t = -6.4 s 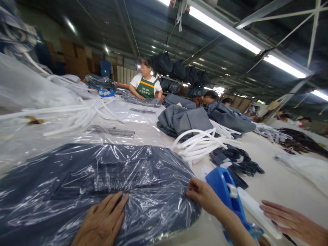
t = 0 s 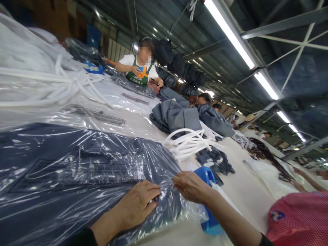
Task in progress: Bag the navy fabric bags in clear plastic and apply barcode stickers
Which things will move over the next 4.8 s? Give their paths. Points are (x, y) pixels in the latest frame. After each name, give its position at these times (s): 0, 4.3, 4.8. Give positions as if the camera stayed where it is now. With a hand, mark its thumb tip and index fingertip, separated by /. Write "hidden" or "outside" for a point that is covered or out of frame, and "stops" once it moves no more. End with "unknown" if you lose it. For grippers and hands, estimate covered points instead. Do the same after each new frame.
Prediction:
right hand: (176, 185)/(177, 189) outside unknown

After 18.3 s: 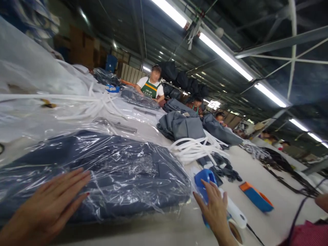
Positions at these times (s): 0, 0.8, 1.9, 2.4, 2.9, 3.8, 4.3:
navy fabric bag in clear plastic: (100, 176) (112, 175) (133, 172) (148, 172) (147, 172) (115, 174) (115, 172)
left hand: (88, 197)/(100, 181) (163, 176)/(162, 179) (176, 203)/(179, 190) (176, 201)/(178, 191) (177, 202)/(178, 189) (179, 204)/(180, 189) (179, 206)/(181, 190)
right hand: (195, 192)/(199, 183) (186, 178)/(187, 183) (228, 202)/(225, 212) unknown

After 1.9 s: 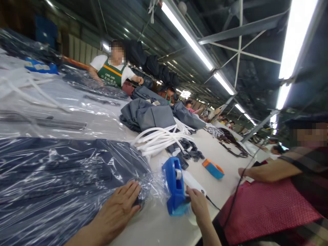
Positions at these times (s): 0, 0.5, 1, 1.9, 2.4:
navy fabric bag in clear plastic: (64, 188) (90, 181) (88, 182) (15, 205) (20, 200)

